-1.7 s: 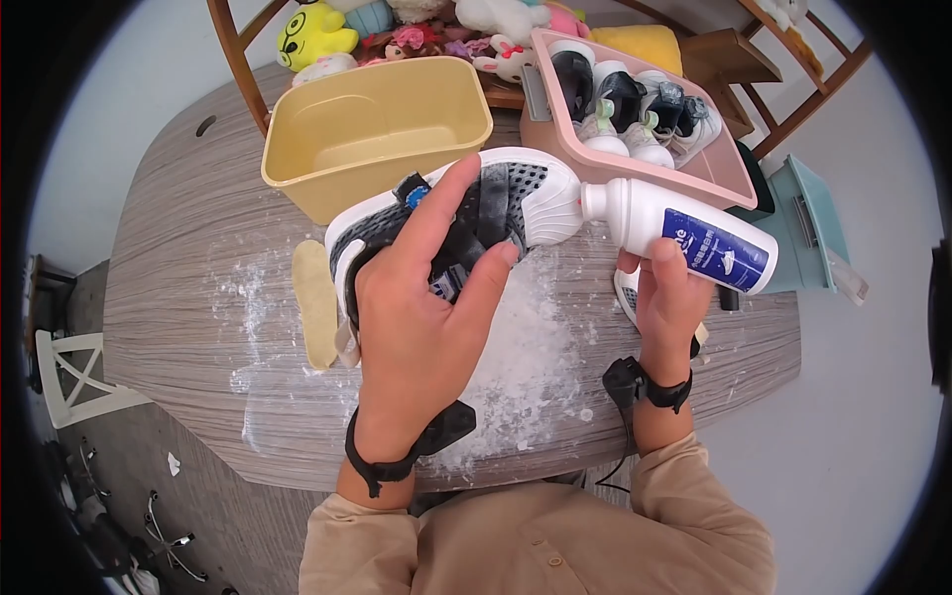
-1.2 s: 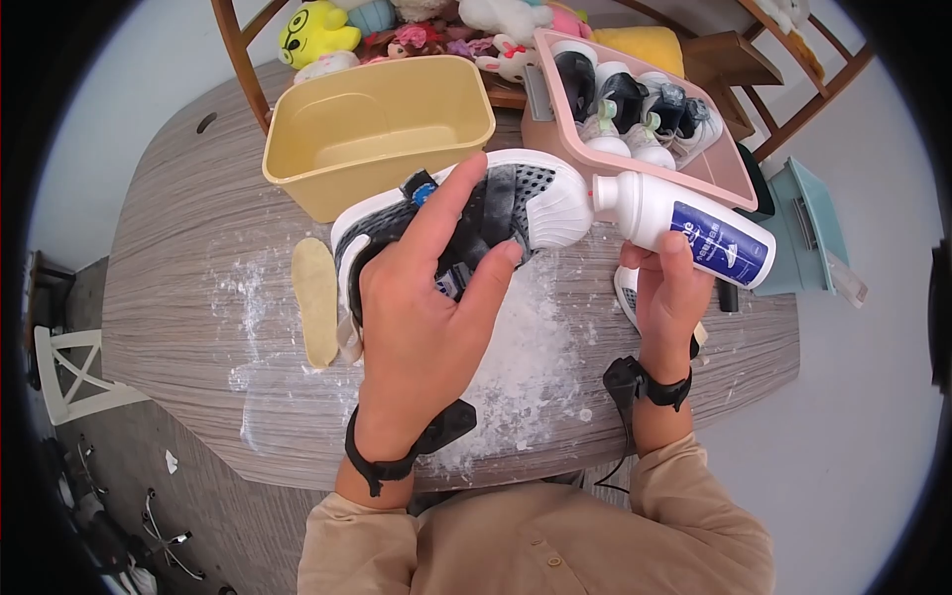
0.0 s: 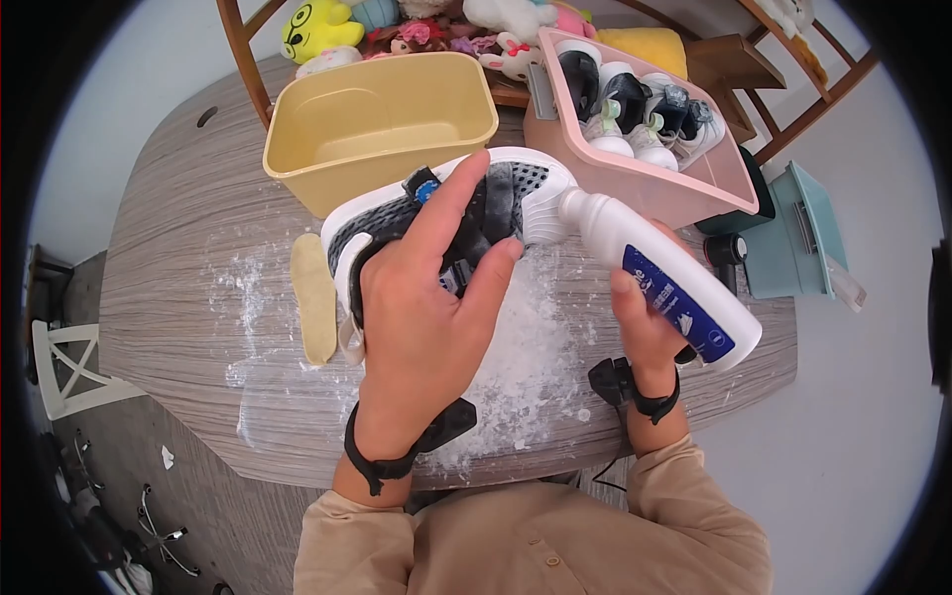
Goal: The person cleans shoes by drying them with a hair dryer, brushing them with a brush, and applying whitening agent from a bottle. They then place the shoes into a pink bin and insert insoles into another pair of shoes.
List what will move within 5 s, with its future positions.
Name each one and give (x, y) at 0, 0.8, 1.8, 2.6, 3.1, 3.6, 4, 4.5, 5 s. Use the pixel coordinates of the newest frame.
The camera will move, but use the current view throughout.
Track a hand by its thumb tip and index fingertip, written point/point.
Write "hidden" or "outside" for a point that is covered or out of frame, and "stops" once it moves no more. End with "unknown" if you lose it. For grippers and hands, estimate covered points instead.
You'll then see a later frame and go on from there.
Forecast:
white whitening agent bottle with blue label: (662, 277) (676, 275) (633, 296) (684, 240) (685, 231) (689, 232) stops
left hand: (499, 252)/(478, 164) (505, 239)/(463, 159) (503, 242)/(473, 156) (493, 240)/(461, 150) (490, 236)/(454, 148) unknown
right hand: (596, 276)/(636, 216) (615, 288)/(652, 220) (572, 286)/(611, 229) (658, 247)/(653, 209) (670, 239)/(652, 206) (679, 236)/(659, 200) (675, 243)/(657, 206) stops

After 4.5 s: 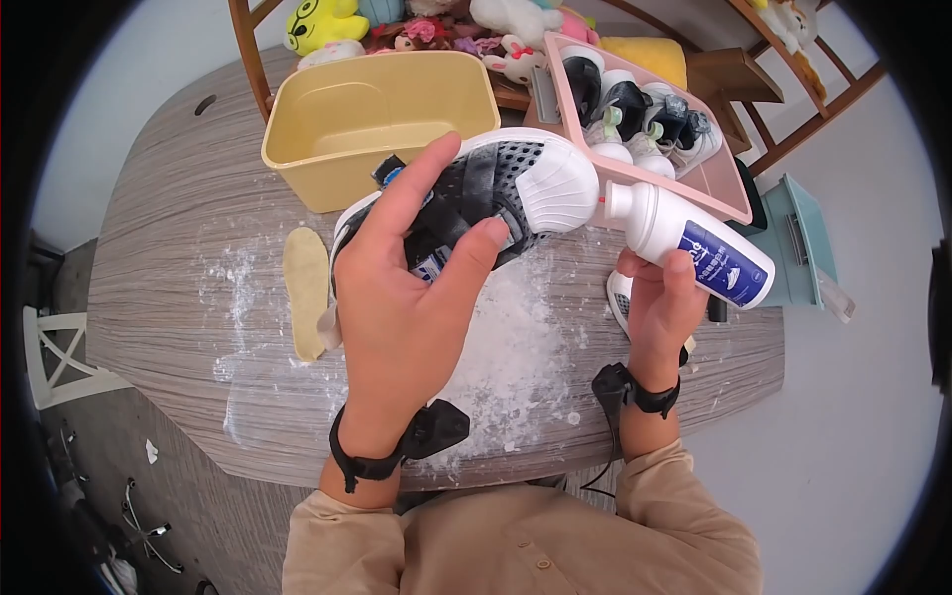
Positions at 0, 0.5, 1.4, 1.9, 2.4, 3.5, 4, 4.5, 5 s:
white whitening agent bottle with blue label: (692, 242) (691, 246) (669, 286) (640, 298) (633, 301) (629, 303) (667, 280) (627, 306) (627, 307)
right hand: (678, 254)/(662, 213) (674, 255)/(658, 216) (604, 289)/(655, 231) (580, 285)/(630, 235) (570, 290)/(619, 235) (559, 307)/(603, 240) (619, 299)/(641, 232) (568, 298)/(607, 246) (569, 291)/(616, 240)

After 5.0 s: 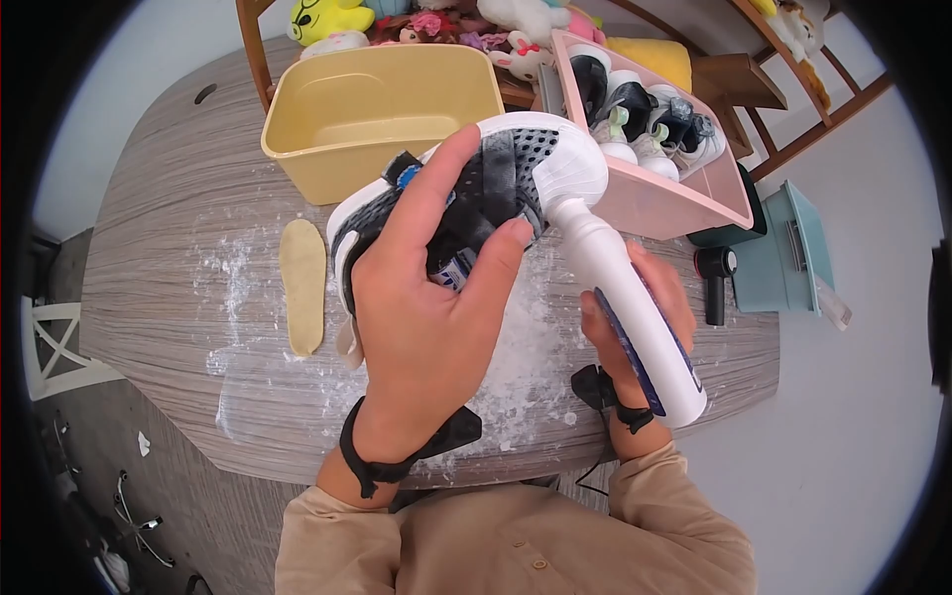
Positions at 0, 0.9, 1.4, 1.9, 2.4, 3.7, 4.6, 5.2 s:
black mesh shoe with white toe cap: (467, 202) (465, 202) (459, 197) (459, 195) (466, 195) (478, 196) (482, 201) (510, 221)
white whitening agent bottle with blue label: (632, 308) (627, 310) (656, 299) (678, 283) (691, 268) (703, 264) (707, 266) (716, 268)
left hand: (518, 232)/(476, 139) (517, 233)/(472, 137) (505, 226)/(454, 132) (502, 222)/(446, 127) (498, 222)/(443, 125) (496, 221)/(446, 126) (492, 212)/(448, 128) (534, 255)/(524, 182)
right hand: (573, 290)/(623, 240) (570, 297)/(627, 248) (585, 292)/(647, 240) (619, 296)/(659, 230) (653, 288)/(663, 222) (681, 289)/(664, 225) (683, 295)/(670, 222) (701, 295)/(679, 224)

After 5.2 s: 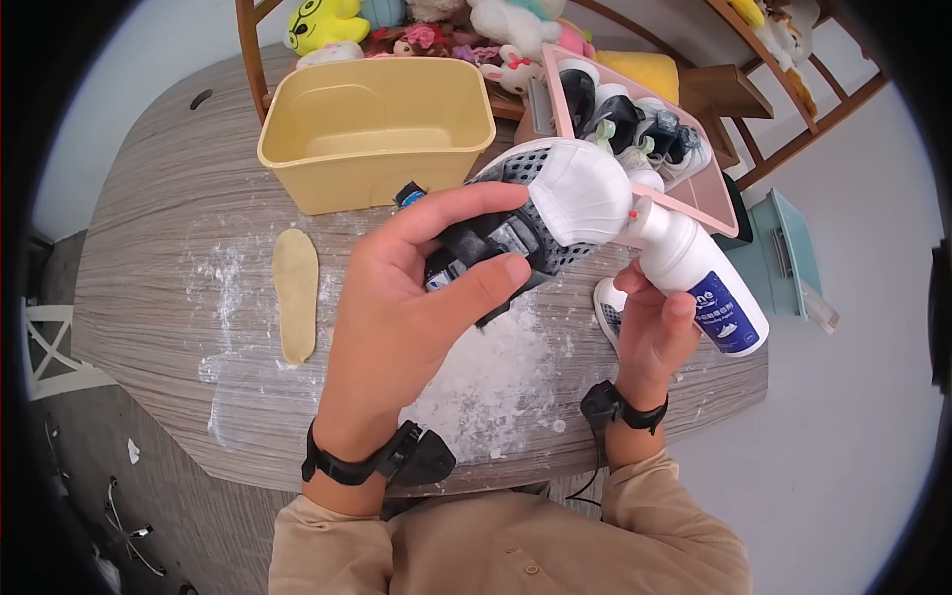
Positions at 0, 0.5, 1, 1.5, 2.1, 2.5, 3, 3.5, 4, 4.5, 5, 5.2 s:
black mesh shoe with white toe cap: (501, 232) (505, 227) (509, 232) (504, 231) (498, 231) (491, 232) (491, 235) (484, 232) (476, 235) (482, 241) (491, 234) (491, 235)
white whitening agent bottle with blue label: (699, 275) (701, 272) (701, 278) (695, 282) (687, 296) (675, 312) (662, 320) (661, 320) (648, 324) (653, 326) (659, 327) (647, 333)
right hand: (685, 301)/(663, 234) (676, 288)/(669, 231) (681, 299)/(665, 233) (663, 298)/(670, 228) (644, 311)/(673, 239) (614, 314)/(667, 257) (593, 313)/(657, 263) (594, 317)/(655, 264) (583, 321)/(637, 264) (593, 339)/(638, 272) (592, 332)/(651, 273) (580, 322)/(642, 274)

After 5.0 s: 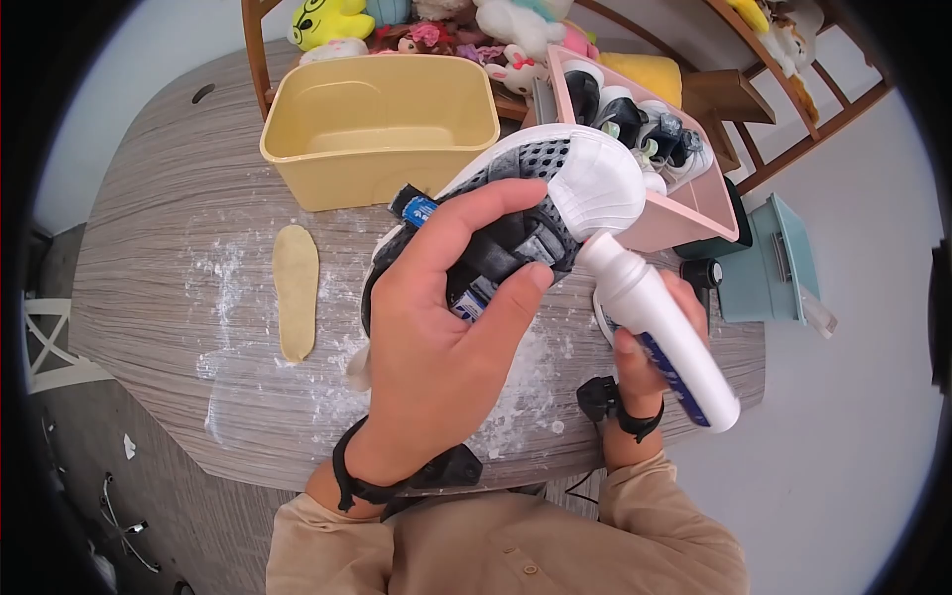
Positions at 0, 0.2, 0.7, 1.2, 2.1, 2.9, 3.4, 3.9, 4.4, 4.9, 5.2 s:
black mesh shoe with white toe cap: (497, 234) (497, 235) (507, 232) (512, 231) (535, 232) (541, 244) (510, 306) (518, 421) (520, 430) (522, 440) (517, 446)
white whitening agent bottle with blue label: (660, 329) (649, 335) (646, 332) (669, 321) (695, 303) (716, 287) (717, 339) (628, 453) (633, 462) (634, 480) (637, 486)
left hand: (539, 271)/(529, 193) (541, 273)/(534, 197) (545, 271)/(528, 194) (544, 268)/(525, 188) (535, 255)/(516, 186) (509, 230)/(513, 193) (495, 291)/(492, 254) (517, 411)/(507, 375) (522, 436)/(509, 386) (522, 438)/(512, 391) (520, 438)/(506, 399)
right hand: (594, 333)/(654, 275) (582, 323)/(645, 276) (585, 311)/(654, 271) (600, 316)/(669, 267) (641, 314)/(671, 249) (677, 289)/(693, 244) (686, 348)/(693, 318) (594, 450)/(627, 417) (599, 463)/(627, 431) (597, 482)/(635, 447) (601, 492)/(640, 452)

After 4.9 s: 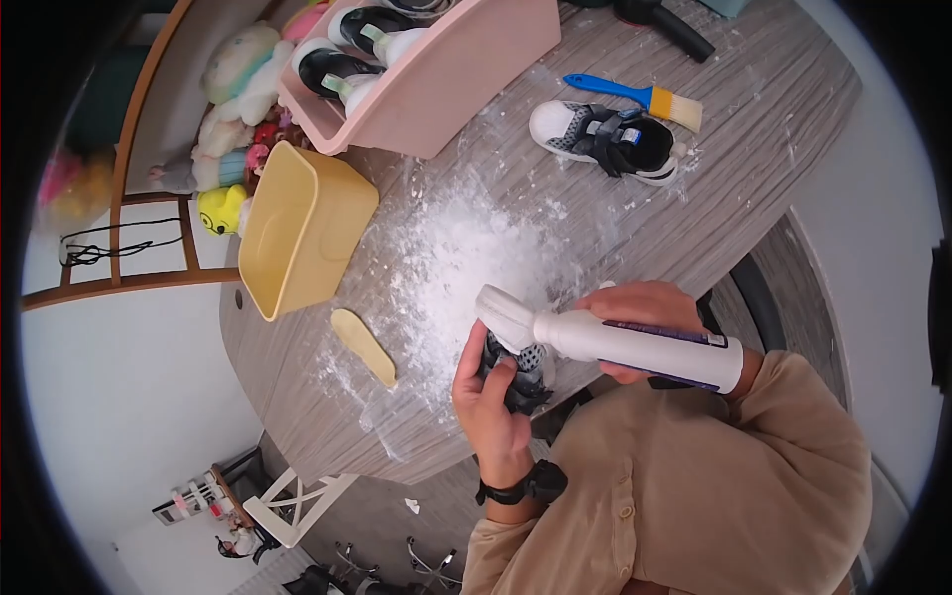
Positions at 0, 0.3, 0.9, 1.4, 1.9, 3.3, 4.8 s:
black mesh shoe with white toe cap: (518, 353) (518, 361) (507, 381) (505, 384) (497, 394) (494, 403) (501, 388)
white whitening agent bottle with blue label: (643, 347) (643, 358) (648, 362) (647, 367) (663, 331) (651, 308) (623, 292)
left hand: (507, 355)/(482, 317) (503, 357)/(483, 325) (508, 377)/(477, 349) (510, 380)/(475, 352) (521, 394)/(479, 370) (538, 406)/(517, 381) (529, 385)/(525, 370)
right hand: (595, 369)/(597, 313) (598, 382)/(597, 321) (601, 387)/(587, 339) (603, 389)/(589, 346) (624, 373)/(609, 321) (621, 352)/(607, 303) (594, 341)/(589, 306)

